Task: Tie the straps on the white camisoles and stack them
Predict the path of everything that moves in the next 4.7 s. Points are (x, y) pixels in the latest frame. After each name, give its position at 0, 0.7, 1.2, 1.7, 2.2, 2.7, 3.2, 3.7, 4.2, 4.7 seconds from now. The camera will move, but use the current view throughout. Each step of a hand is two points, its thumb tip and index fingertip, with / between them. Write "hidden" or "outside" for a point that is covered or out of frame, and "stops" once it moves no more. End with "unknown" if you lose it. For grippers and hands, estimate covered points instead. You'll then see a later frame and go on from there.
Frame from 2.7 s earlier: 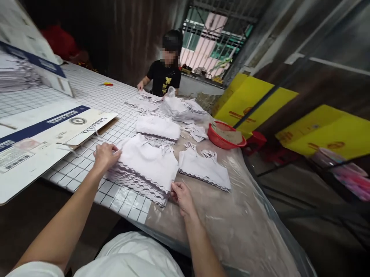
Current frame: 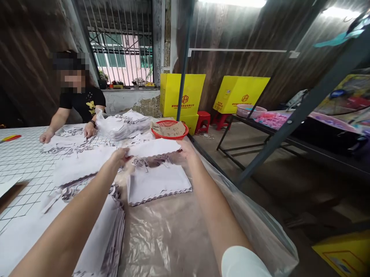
white scalloped camisole: (154, 148) (157, 176) (157, 183) (160, 177) (156, 181) stops
white scalloped camisole: (72, 227) (72, 227) (72, 227) (72, 227) (72, 227) (57, 235) (59, 235) (62, 254) (74, 255) (77, 263)
right hand: (173, 140)/(174, 140) (179, 174)/(186, 173) (183, 175)/(185, 171) (168, 172)/(171, 166) (126, 209)/(132, 214) (93, 236)/(109, 231) (90, 247)/(104, 236) (119, 240)/(127, 241) (128, 242)/(134, 242) (137, 239)/(142, 243)

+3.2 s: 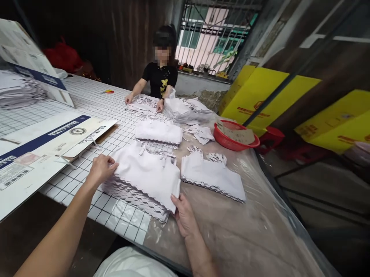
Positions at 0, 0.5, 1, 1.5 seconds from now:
white scalloped camisole: (147, 173) (159, 188) (153, 191) (153, 197)
left hand: (117, 163)/(114, 165) (127, 179)/(118, 173) (131, 198)/(126, 197) (129, 209)/(125, 203)
right hand: (171, 194)/(171, 192) (197, 205)/(193, 208) (187, 208)/(186, 211) (190, 211)/(191, 216)

